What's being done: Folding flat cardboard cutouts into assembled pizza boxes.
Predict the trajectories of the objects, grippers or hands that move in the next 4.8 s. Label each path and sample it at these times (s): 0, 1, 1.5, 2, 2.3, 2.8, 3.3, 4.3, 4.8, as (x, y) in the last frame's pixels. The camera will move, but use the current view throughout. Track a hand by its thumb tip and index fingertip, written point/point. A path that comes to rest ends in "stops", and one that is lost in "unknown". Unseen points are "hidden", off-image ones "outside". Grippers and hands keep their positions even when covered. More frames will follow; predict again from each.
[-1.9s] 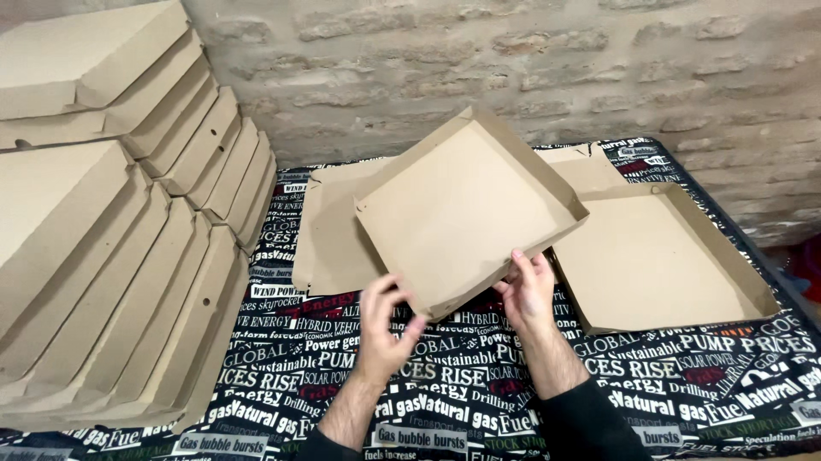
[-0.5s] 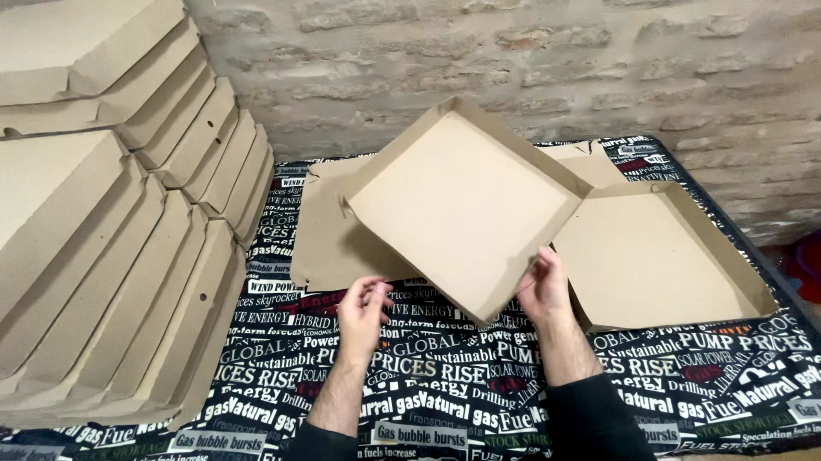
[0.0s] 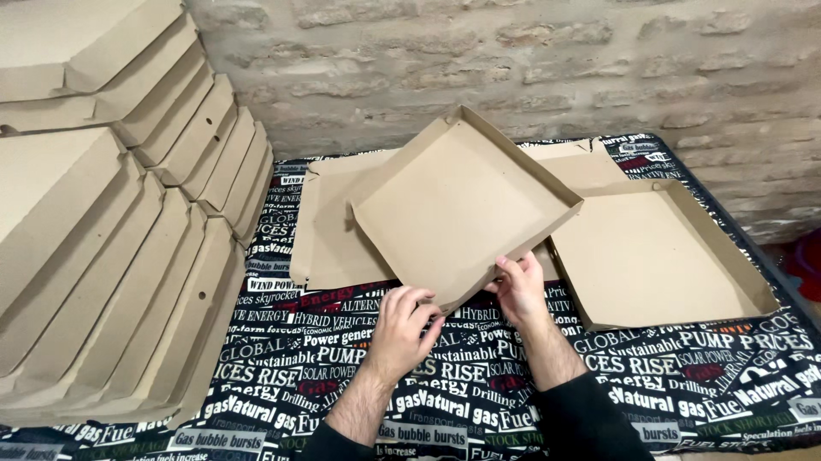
cardboard pizza box base: (464, 209) (445, 241) (450, 233) (427, 241) (450, 292) (464, 215) (476, 203) (381, 223) (376, 217)
left hand: (444, 318)/(437, 313) (356, 271)/(361, 267) (325, 287)/(382, 266) (348, 281)/(348, 272) (361, 282)/(367, 276) (436, 336)/(418, 314) (443, 324)/(439, 315) (448, 337)/(426, 353) (446, 333)/(424, 352)
right hand: (497, 256)/(503, 245) (590, 241)/(523, 225) (546, 233)/(532, 243) (598, 247)/(528, 220) (532, 247)/(525, 252) (527, 240)/(526, 237) (520, 245)/(520, 246) (400, 268)/(394, 265) (397, 279)/(394, 279)

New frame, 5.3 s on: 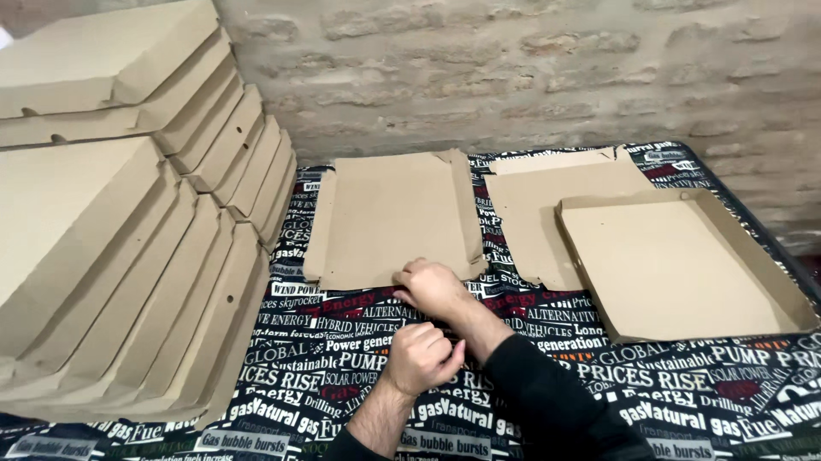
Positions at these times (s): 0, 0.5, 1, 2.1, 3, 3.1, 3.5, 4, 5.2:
cardboard pizza box base: (394, 220) (366, 226) stops
cardboard pizza box lid: (684, 266) (684, 266) (634, 244) (486, 207) (498, 203) (480, 205) (476, 231) (487, 241) (467, 215)
left hand: (462, 339)/(443, 357) (466, 342)/(454, 361) (464, 324)/(467, 312) (415, 295)/(401, 272) (416, 295)/(403, 276) (405, 292)/(389, 273) (380, 288)/(373, 273) (341, 285)/(382, 273) (399, 293)/(386, 272)
right hand: (397, 292)/(404, 282) (638, 360)/(654, 306) (619, 303)/(609, 297) (515, 267)/(520, 257) (524, 263)/(531, 257) (516, 267)/(520, 253) (613, 253)/(545, 228) (579, 252)/(559, 257) (519, 271)/(521, 258)

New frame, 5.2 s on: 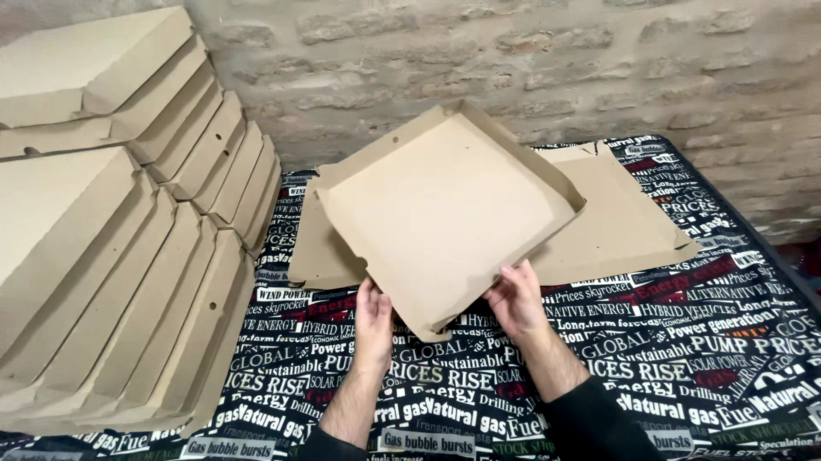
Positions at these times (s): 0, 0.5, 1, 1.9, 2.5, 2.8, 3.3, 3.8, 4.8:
cardboard pizza box lid: (449, 215) (476, 265) (473, 214) (429, 223) (456, 281) (454, 231) (458, 219) (476, 208) (597, 175)
left hand: (384, 294)/(372, 275) (373, 292)/(370, 275) (422, 314)/(415, 314) (364, 293)/(363, 282) (364, 292)/(371, 277) (391, 300)/(398, 293) (448, 335)/(439, 326) (401, 303)/(391, 290) (419, 303)/(426, 296)
right hand: (503, 269)/(505, 256) (582, 243)/(561, 246) (530, 250)/(535, 248) (490, 268)/(494, 251) (552, 252)/(540, 252) (549, 248)/(535, 243) (497, 264)/(507, 255) (515, 263)/(527, 253) (645, 229)/(654, 217)

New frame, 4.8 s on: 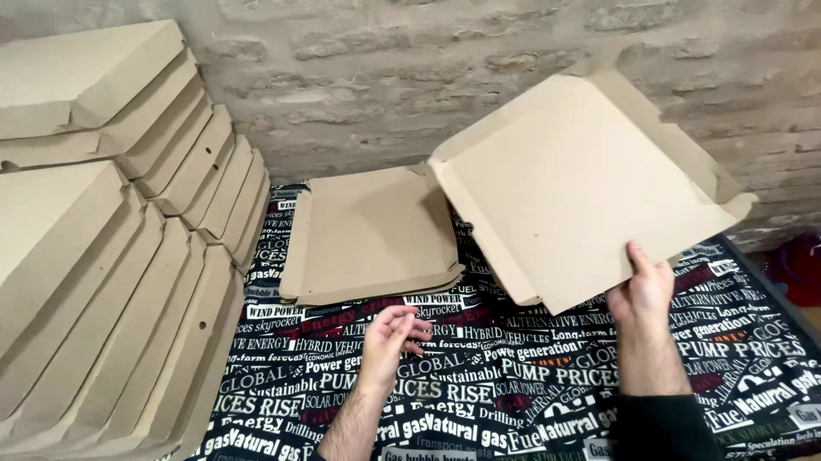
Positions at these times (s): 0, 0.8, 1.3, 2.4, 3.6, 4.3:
cardboard pizza box lid: (584, 190) (594, 220) (573, 223) (538, 181) stops
cardboard pizza box lid: (51, 238) (51, 238) (51, 238) outside (421, 292) (408, 268)
cardboard pizza box base: hidden hidden hidden outside hidden (415, 364)
left hand: (411, 316)/(418, 309) (409, 318)/(414, 319) (410, 329)/(414, 329) outside (336, 331)/(323, 319) (292, 323)/(286, 295)
right hand: (627, 241)/(635, 228) (597, 261)/(596, 263) (574, 269)/(593, 278) (556, 254)/(562, 261) (500, 298)/(503, 281) (502, 260)/(502, 252)

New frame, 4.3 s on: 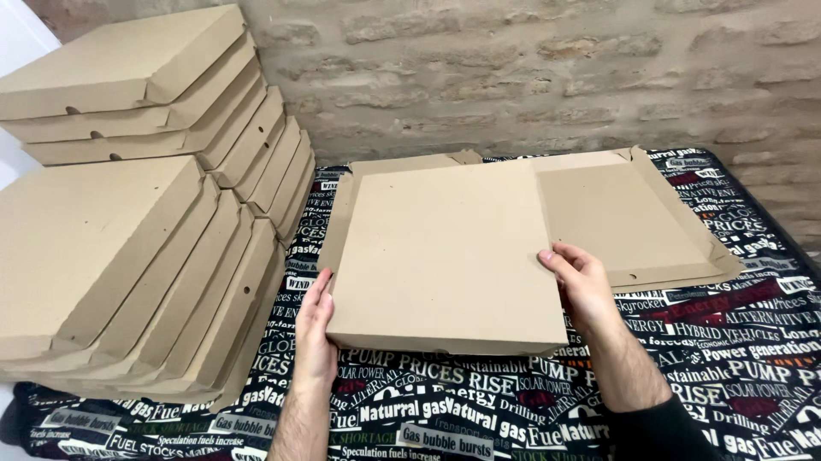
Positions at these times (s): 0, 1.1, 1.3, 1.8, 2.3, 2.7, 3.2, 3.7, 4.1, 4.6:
cardboard pizza box lid: (444, 254) (671, 267) stops
cardboard pizza box base: (444, 348) (448, 295) (443, 295) (441, 250) (469, 228) (463, 233) (466, 214) (464, 256) (466, 246) (483, 222)
left hand: (331, 296)/(326, 270) (455, 377)/(467, 374) (447, 371)/(453, 370) (430, 332)/(430, 333) (476, 338)/(466, 323) (473, 337)/(471, 327) (400, 286)/(401, 281) (366, 281)/(375, 275) (360, 283)/(385, 281) (472, 334)/(461, 325)
right hand: (541, 254)/(542, 246) (559, 255)/(566, 243) (535, 250)/(544, 251) (530, 262)/(524, 255) (523, 263)/(534, 254) (513, 265)/(531, 254) (527, 266)/(534, 254) (597, 245)/(551, 244) (555, 256)/(548, 250) (506, 274)/(517, 260)

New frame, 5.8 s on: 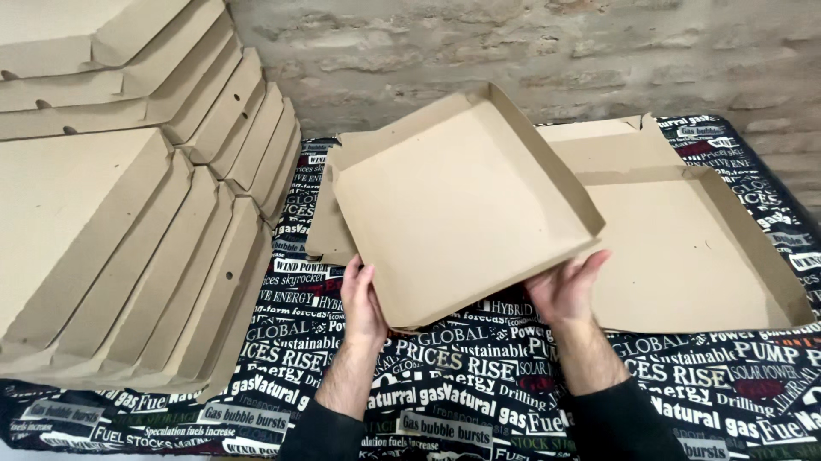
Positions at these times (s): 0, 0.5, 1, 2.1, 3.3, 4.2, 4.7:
cardboard pizza box base: (464, 207) (455, 226) (442, 208) (467, 198) (415, 197) (401, 191) (401, 195)
left hand: (374, 262)/(365, 248) (315, 263)/(365, 247) (379, 267)/(358, 249) (471, 320)/(458, 311) (343, 260)/(311, 256) (312, 266)/(305, 264) (356, 264)/(351, 257)
right hand: (587, 234)/(549, 202) (555, 231)/(550, 232) (545, 258)/(516, 239) (498, 253)/(516, 235) (425, 262)/(424, 256) (402, 256)/(400, 252) (446, 263)/(446, 261)

